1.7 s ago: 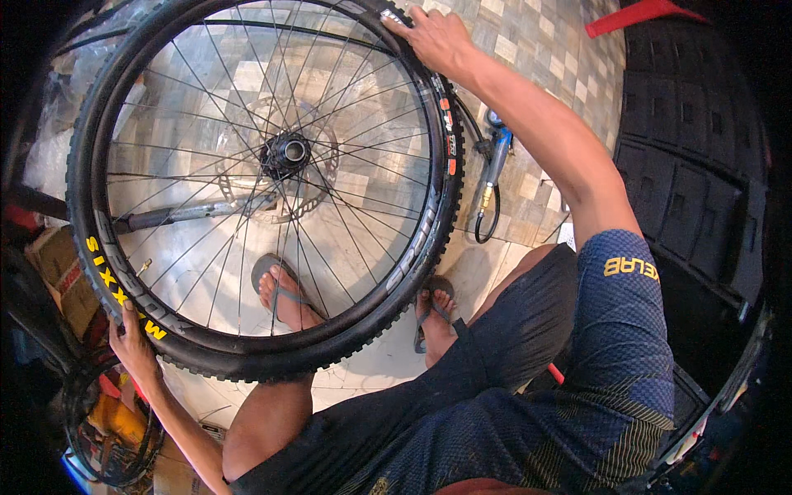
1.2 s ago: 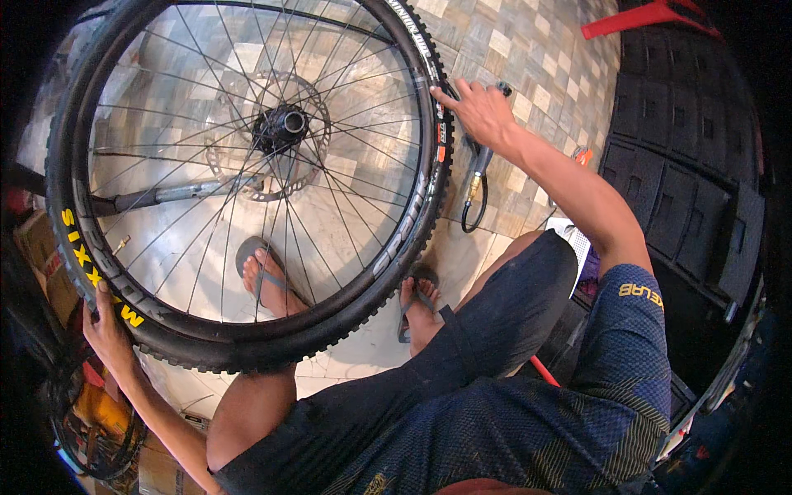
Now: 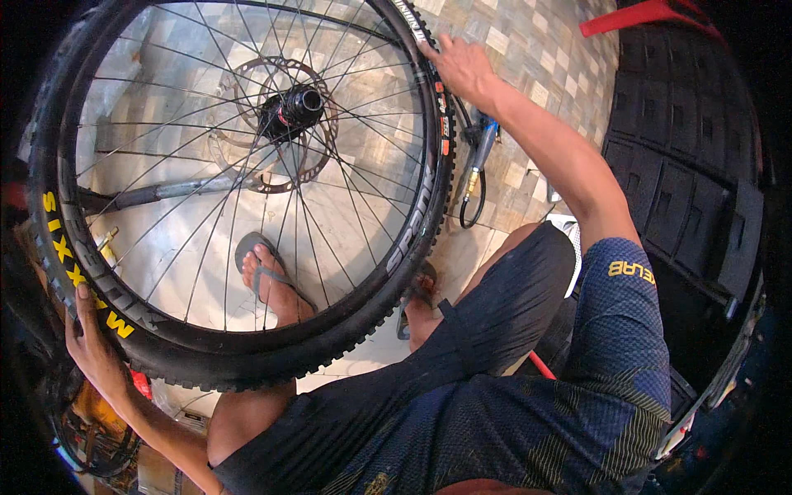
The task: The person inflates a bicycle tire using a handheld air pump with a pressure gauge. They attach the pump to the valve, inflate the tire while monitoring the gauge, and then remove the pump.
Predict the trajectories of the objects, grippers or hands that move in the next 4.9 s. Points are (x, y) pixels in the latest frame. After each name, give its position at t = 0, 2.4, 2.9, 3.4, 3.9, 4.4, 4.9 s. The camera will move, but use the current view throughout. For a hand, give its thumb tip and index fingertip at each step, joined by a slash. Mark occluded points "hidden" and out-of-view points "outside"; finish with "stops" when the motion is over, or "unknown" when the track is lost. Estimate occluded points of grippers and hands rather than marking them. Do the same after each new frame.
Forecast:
bicycle wheel with black Maxxis tire: (254, 155) hidden outside outside (674, 33) hidden (201, 142)
right hand: (443, 62)/(421, 41) (489, 351)/(495, 361) (567, 263)/(572, 271) (570, 266)/(571, 274) (540, 252)/(548, 255) (549, 167)/(565, 156) (479, 116)/(492, 107)

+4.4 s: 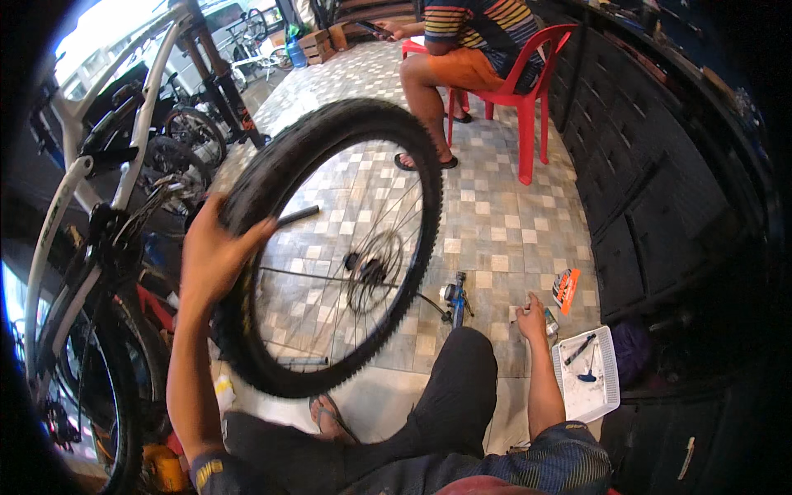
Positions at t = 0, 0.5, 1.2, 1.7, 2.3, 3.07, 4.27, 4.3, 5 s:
bicycle wheel with black Maxxis tire: (334, 250) (284, 336) (297, 362) (306, 351) (318, 353) stops
left hand: (269, 226)/(237, 204) (191, 367)/(175, 363) (193, 379)/(205, 390) (209, 374)/(221, 380) (226, 388)/(239, 393) (226, 389)/(239, 396) (231, 400)/(236, 400) stops
right hand: (517, 308)/(530, 291) (455, 306)/(467, 294) (410, 269)/(417, 254) (384, 297)/(389, 280) (402, 294)/(409, 280) (402, 304)/(404, 292) (409, 306)/(405, 296) stops

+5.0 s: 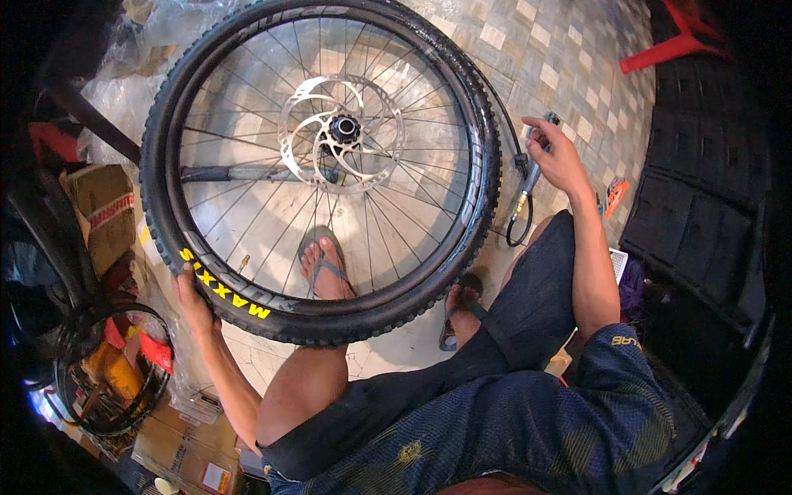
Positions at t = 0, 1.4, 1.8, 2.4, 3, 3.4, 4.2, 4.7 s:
bicycle wheel with black Maxxis tire: (324, 158) (323, 168) (318, 169) (337, 162) (663, 318) (661, 192) (599, 149) (582, 104)
left hand: (185, 265)/(189, 255) (175, 268)/(214, 221) (166, 266)/(218, 211) (113, 296)/(155, 216) unknown
right hand: (532, 144)/(526, 122) (526, 142)/(523, 120) (528, 140)/(525, 120) (348, 249)/(323, 213) (529, 304)/(553, 277) (596, 134)/(649, 119) (606, 7)/outside outside

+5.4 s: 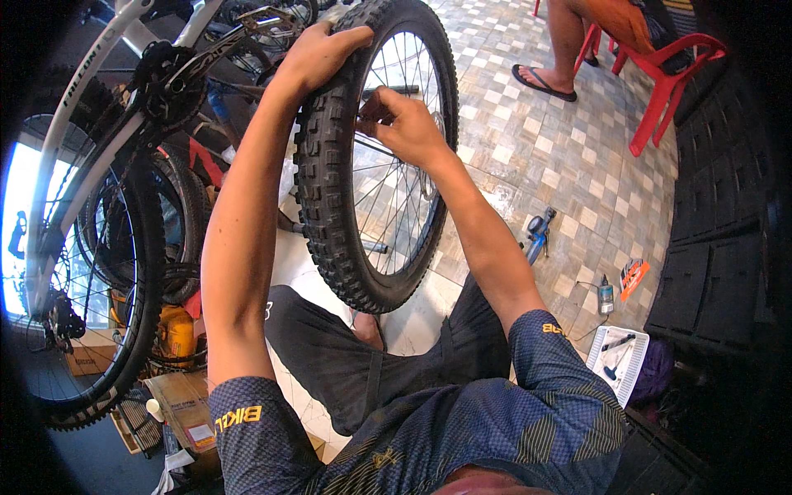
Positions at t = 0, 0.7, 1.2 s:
right hand: (366, 120)/(359, 104) (364, 121)/(361, 115) (377, 126)/(364, 125)

